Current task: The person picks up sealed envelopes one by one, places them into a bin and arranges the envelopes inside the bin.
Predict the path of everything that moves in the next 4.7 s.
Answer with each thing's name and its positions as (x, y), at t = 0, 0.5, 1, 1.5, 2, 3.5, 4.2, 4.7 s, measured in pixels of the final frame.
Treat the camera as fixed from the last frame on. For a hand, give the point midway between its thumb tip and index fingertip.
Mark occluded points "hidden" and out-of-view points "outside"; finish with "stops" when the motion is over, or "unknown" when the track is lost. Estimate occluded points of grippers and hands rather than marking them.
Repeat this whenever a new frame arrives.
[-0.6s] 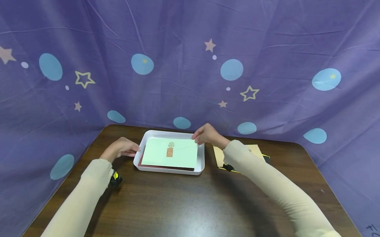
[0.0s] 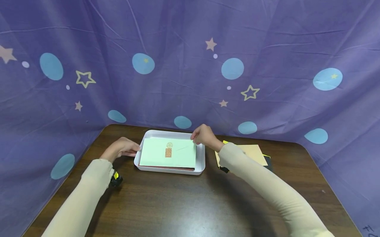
right hand: (188, 141) (189, 141) (189, 141) (188, 142) (190, 141) (229, 140) (244, 146) (245, 149)

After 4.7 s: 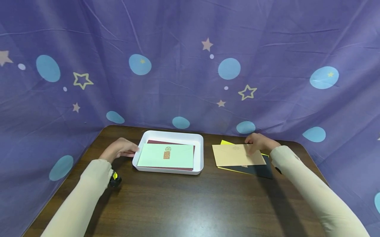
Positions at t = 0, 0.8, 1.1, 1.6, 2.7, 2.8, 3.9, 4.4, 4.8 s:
right hand: (243, 149) (244, 151) (245, 151) (247, 152) (250, 148) (250, 148) (251, 151) stops

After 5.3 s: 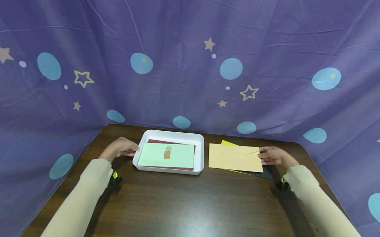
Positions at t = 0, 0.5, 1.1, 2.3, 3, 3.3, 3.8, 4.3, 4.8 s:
tan envelope: (235, 157) (235, 156) (234, 151) (218, 150) (211, 151) (209, 152) (206, 151) (198, 151) (192, 151)
right hand: (253, 154) (255, 153) (252, 151) (240, 145) (231, 145) (229, 144) (225, 143) (217, 142) (210, 143)

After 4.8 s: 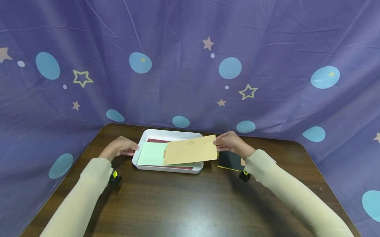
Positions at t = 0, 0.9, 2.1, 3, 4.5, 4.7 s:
tan envelope: (191, 150) (180, 150) (170, 150) (166, 151) stops
right hand: (209, 142) (198, 144) (189, 144) (187, 146) stops

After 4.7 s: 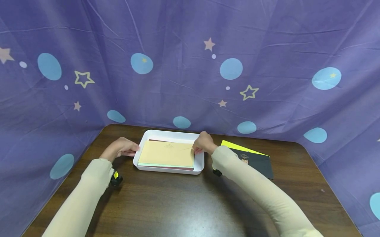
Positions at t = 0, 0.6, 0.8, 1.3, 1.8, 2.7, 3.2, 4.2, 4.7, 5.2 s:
right hand: (191, 148) (191, 146) (193, 144) (206, 142) (222, 143) (243, 153) (252, 160) (255, 162) (256, 162) (261, 161)

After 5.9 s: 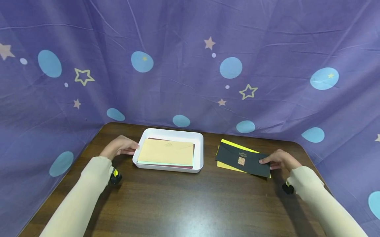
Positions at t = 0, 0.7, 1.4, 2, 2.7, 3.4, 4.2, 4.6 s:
dark green envelope: (242, 159) (242, 159) (240, 157) (235, 151) (223, 149) (209, 152) (203, 154) (201, 153)
right hand: (260, 161) (263, 164) (263, 159) (258, 155) (247, 151) (234, 149) (225, 150) (222, 150)

